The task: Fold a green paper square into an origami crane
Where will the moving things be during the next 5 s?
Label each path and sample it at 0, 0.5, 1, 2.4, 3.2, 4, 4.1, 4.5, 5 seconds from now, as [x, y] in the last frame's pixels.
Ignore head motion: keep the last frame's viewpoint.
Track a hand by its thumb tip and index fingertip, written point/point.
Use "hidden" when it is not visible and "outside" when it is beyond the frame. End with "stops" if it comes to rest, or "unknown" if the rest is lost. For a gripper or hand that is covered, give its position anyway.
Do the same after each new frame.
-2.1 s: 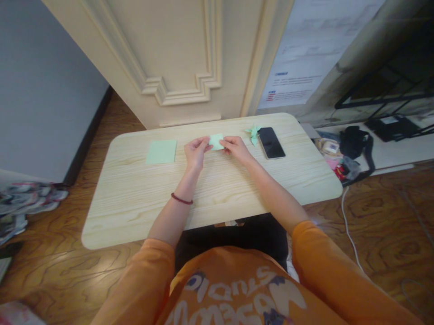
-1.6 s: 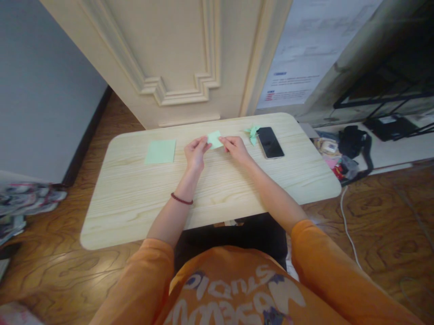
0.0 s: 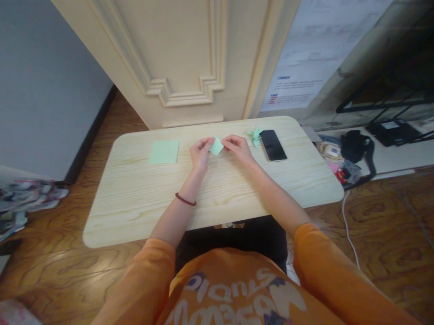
left hand: [214, 137]/[211, 139] [218, 146]/[217, 146] [217, 148]/[216, 149] [216, 143]/[216, 138] [220, 149]/[219, 140] [216, 141]/[212, 142] [215, 141]/[209, 141] [214, 138]/[208, 139] [217, 142]/[212, 140]

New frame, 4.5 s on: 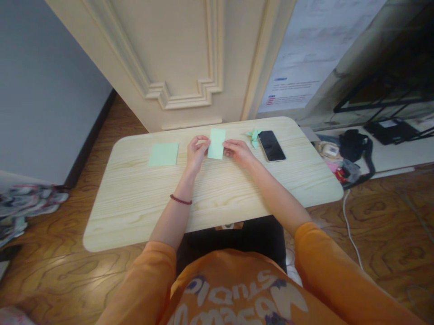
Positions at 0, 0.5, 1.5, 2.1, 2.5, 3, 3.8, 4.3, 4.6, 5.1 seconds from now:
left hand: [212, 140]/[207, 141] [216, 143]/[211, 142] [214, 145]/[210, 140] [212, 146]/[209, 146] [213, 148]/[211, 144] [221, 152]/[220, 146] [219, 144]/[214, 141] [218, 145]/[213, 140] [217, 142]/[213, 142] [216, 144]/[212, 144]
right hand: [221, 144]/[222, 146] [221, 145]/[224, 147] [222, 144]/[229, 147] [226, 146]/[218, 139] [224, 151]/[221, 150] [224, 143]/[232, 140] [223, 143]/[229, 132] [222, 146]/[226, 139] stops

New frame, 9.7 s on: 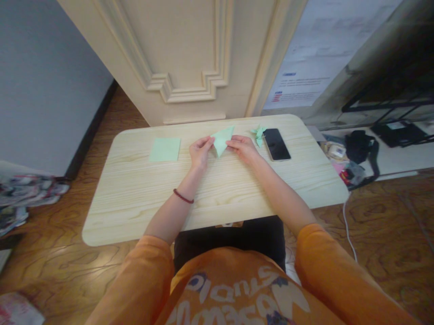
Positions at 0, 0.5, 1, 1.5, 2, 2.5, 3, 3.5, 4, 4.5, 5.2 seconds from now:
light green origami paper: [222, 139] [221, 138] [221, 138] [218, 136] [213, 133] [213, 133] [211, 133] [220, 140] [222, 138] [223, 140] [226, 144]
left hand: [216, 136]/[212, 138] [216, 136]/[211, 138] [215, 135]/[211, 137] [210, 134]/[207, 138] [206, 133]/[204, 137] [204, 133]/[202, 136] [204, 133]/[201, 136] [214, 135]/[209, 138] [223, 141]/[215, 137] [227, 146]/[221, 140] [228, 151]/[223, 144]
right hand: [224, 142]/[226, 139] [223, 142]/[225, 143] [220, 145]/[224, 148] [217, 144]/[220, 154] [216, 146]/[219, 155] [215, 148]/[222, 156] [215, 150]/[224, 158] [222, 143]/[227, 150] [223, 142]/[228, 149] [226, 139]/[232, 144] [234, 134]/[241, 138]

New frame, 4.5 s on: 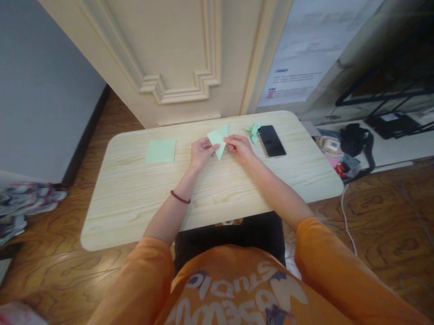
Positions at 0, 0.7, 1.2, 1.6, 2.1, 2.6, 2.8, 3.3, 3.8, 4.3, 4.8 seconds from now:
light green origami paper: [218, 139] [221, 143] [218, 144] [219, 144] [219, 143] [217, 151] [215, 155] [210, 145] [209, 145] [199, 142] [208, 143]
left hand: [222, 145]/[217, 139] [223, 149]/[219, 144] [221, 150]/[215, 145] [221, 150]/[215, 145] [220, 149]/[214, 144] [218, 142]/[215, 141] [220, 145]/[214, 144] [206, 134]/[200, 137] [203, 134]/[199, 137] [190, 132]/[189, 137] [203, 133]/[199, 136]
right hand: [221, 137]/[227, 142] [229, 132]/[236, 136] [231, 133]/[236, 134] [233, 133]/[237, 133] [235, 126]/[236, 131] [223, 139]/[225, 141] [219, 143]/[221, 145] [217, 145]/[220, 148] [214, 144]/[216, 146] [219, 144]/[221, 148] [214, 141]/[216, 142]

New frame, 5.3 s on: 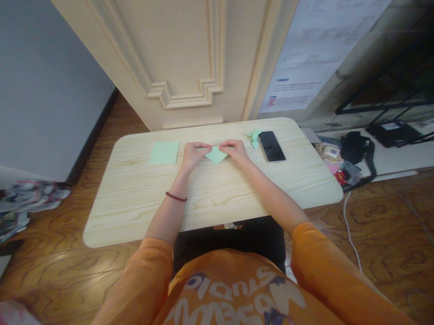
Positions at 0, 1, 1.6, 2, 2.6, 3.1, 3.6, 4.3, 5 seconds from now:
light green origami paper: [216, 155] [217, 140] [216, 143] [217, 143] [211, 150] [212, 151] [213, 147] [217, 149] [217, 147]
right hand: [219, 148]/[220, 149] [225, 141]/[227, 138] [219, 143]/[217, 141] [222, 142]/[221, 140] [222, 146]/[213, 140] [220, 156]/[212, 152] [216, 155]/[220, 152] [218, 151]/[226, 144] [217, 150]/[222, 140]

